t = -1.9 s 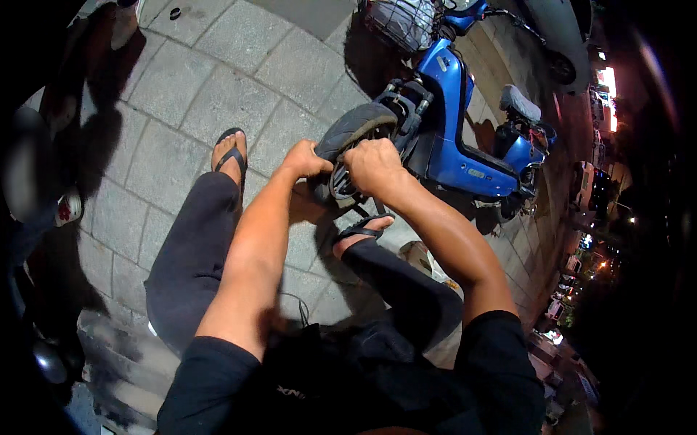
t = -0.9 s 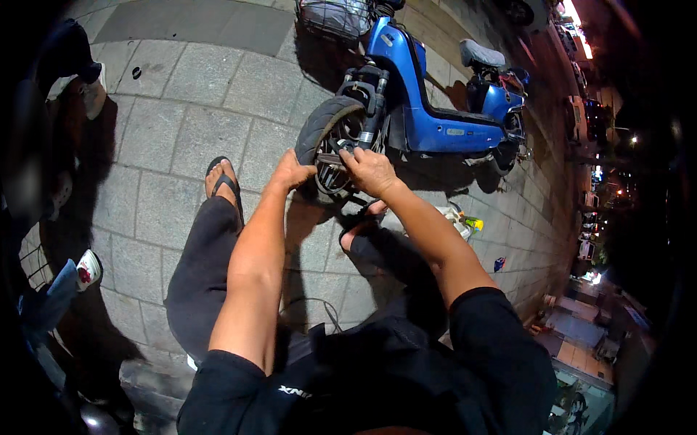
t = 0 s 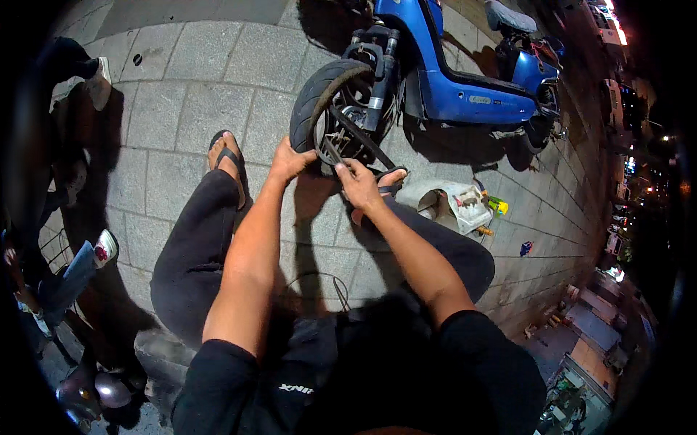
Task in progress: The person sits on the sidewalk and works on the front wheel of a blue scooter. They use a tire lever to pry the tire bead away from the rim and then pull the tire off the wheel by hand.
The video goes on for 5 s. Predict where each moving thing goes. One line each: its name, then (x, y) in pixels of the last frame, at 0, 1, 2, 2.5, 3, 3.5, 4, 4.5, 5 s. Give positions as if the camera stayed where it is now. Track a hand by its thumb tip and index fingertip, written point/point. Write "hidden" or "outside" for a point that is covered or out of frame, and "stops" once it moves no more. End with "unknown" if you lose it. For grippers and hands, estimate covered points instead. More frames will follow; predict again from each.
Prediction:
black scooter front tire: (332, 112) (337, 115) (333, 112) (334, 113) (332, 114) (334, 115) (333, 98) (330, 95) (326, 94)
flat metal tire lever: (335, 154) (316, 158) (333, 145) (354, 153) (361, 134) (379, 185) (348, 217) (357, 170) (321, 98)
long dark metal tire lever: (363, 137) (363, 137) (363, 137) (364, 131) (356, 126) (385, 175) (351, 224) (333, 217) (333, 217)
left hand: (316, 153)/(305, 141) (312, 152)/(307, 144) (316, 161)/(300, 138) (318, 154)/(303, 144) (315, 155)/(303, 147) (320, 162)/(311, 149) (296, 117)/(291, 113) (308, 112)/(298, 105) (305, 111)/(302, 105)
right hand: (339, 166)/(339, 163) (310, 156)/(303, 156) (341, 144)/(357, 147) (364, 167)/(370, 158) (379, 150)/(387, 142) (367, 194)/(378, 200) (336, 226)/(348, 234) (362, 184)/(365, 179) (337, 104)/(336, 97)

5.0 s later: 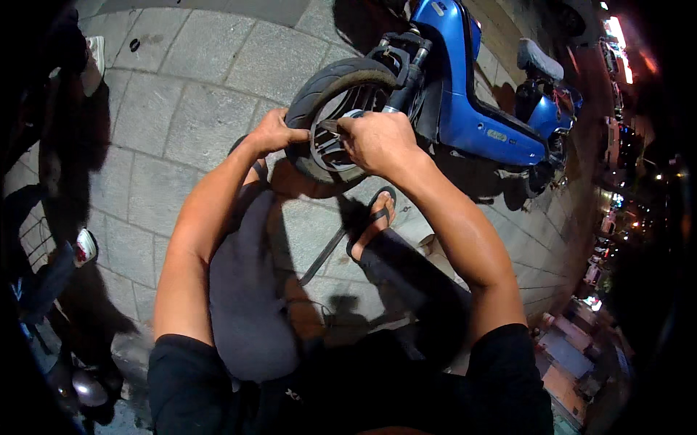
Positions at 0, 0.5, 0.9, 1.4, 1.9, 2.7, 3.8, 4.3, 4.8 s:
flat metal tire lever: (332, 127) hidden hidden hidden (334, 146) (323, 180) (321, 163) (332, 156) (339, 183)
left hand: (310, 135)/(306, 125) (308, 132)/(308, 120) (306, 134)/(302, 123) (303, 138)/(304, 117) (301, 151)/(295, 123) (312, 150)/(301, 129) (306, 148)/(296, 133) (316, 162)/(287, 133) (319, 167)/(309, 146)
right hand: (349, 138)/(348, 128) (304, 116)/(304, 108) (300, 145)/(301, 138) (277, 142)/(279, 138) (341, 157)/(349, 144) (317, 192)/(316, 201) (325, 164)/(326, 185) (344, 159)/(354, 162) (337, 194)/(338, 199)

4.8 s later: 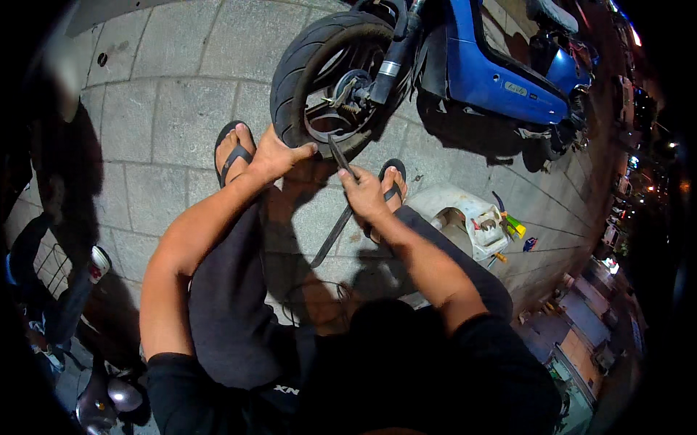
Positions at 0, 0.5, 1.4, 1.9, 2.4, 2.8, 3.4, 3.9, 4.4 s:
flat metal tire lever: (341, 159) (328, 165) (331, 133) (337, 154) (330, 159) (324, 148) (351, 99) (356, 138) (347, 119)
left hand: (314, 146)/(301, 123) (312, 146)/(302, 123) (322, 160)/(316, 142) (304, 146)/(295, 132) (316, 145)/(306, 129) (311, 144)/(302, 131) (316, 147)/(301, 125) (324, 148)/(312, 126) (319, 147)/(311, 128)
right hand: (339, 172)/(342, 176) (323, 170)/(324, 171) (349, 133)/(377, 129) (348, 167)/(352, 168) (329, 168)/(329, 182) (324, 159)/(321, 178) (362, 122)/(371, 112) (365, 148)/(370, 139) (335, 121)/(345, 127)

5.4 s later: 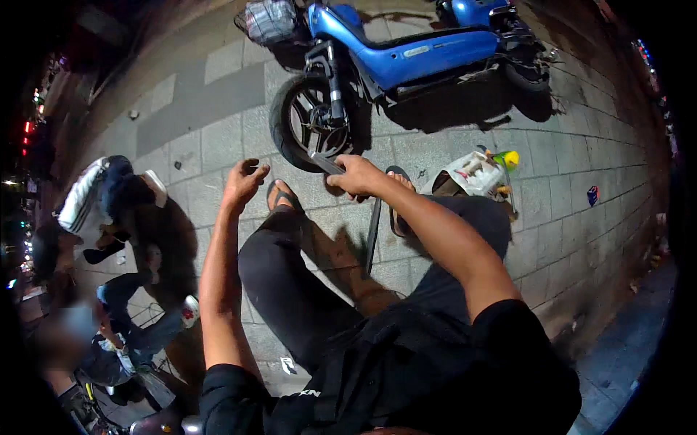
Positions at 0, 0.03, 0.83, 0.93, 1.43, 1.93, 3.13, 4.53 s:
flat metal tire lever: (328, 164) (332, 165) (335, 287) (337, 251) (320, 163) (326, 203) (388, 238) (310, 149)
left hand: (267, 164)/(257, 160) (267, 164)/(257, 160) (297, 192)/(284, 185) (303, 187)/(289, 179) (289, 158)/(280, 156) (264, 214)/(287, 217) (230, 234)/(244, 238) (301, 140)/(295, 137)
right hand: (332, 181)/(338, 176) (337, 184)/(341, 178) (354, 303)/(353, 289) (352, 268)/(350, 254) (326, 179)/(333, 178) (335, 215)/(334, 215) (399, 249)/(404, 248) (313, 157)/(315, 152)

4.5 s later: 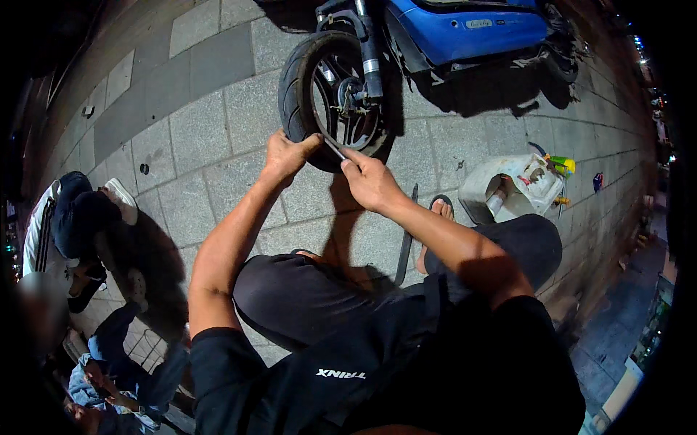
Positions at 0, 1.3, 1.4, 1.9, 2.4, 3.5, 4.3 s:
flat metal tire lever: (337, 149) (349, 145) (354, 152) (356, 167) (359, 151) (386, 141) hidden
left hand: (321, 136)/(308, 130) (340, 162)/(329, 149) (346, 163)/(336, 152) (343, 157)/(333, 147) (345, 162)/(331, 148) (355, 168)/(346, 158) (310, 123)/(299, 124)
right hand: (345, 163)/(343, 152) (357, 156)/(360, 167) (367, 163)/(365, 161) (363, 180)/(367, 169) (366, 155)/(386, 149) (376, 155)/(392, 167) (341, 165)/(330, 190)

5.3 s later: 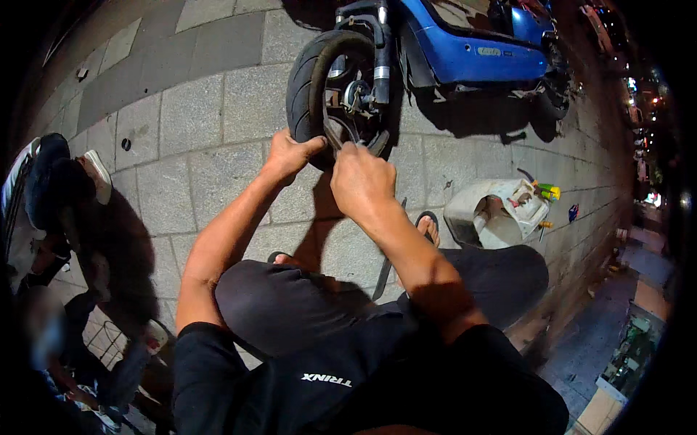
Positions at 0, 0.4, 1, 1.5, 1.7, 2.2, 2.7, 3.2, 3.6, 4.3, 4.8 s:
flat metal tire lever: (333, 137) (340, 124) (369, 152) (376, 198) (370, 197) stops
left hand: (321, 141)/(315, 136) (323, 147)/(315, 139) (337, 154)/(325, 146) (336, 160)/(327, 151) (333, 171)/(329, 158) (311, 153)/(315, 151) (315, 163)/(321, 156) (311, 167)/(320, 157) (315, 167)/(321, 158) (309, 148)/(309, 141) (310, 148)/(315, 149)
right hand: (342, 162)/(348, 160) (353, 130)/(364, 130) (385, 157)/(392, 161) (383, 192)/(386, 169) (349, 177)/(351, 143) (354, 182)/(353, 162) (352, 181)/(349, 166) (353, 181)/(350, 163) (351, 177)/(352, 158) (348, 180)/(347, 164) (338, 151)/(343, 160)

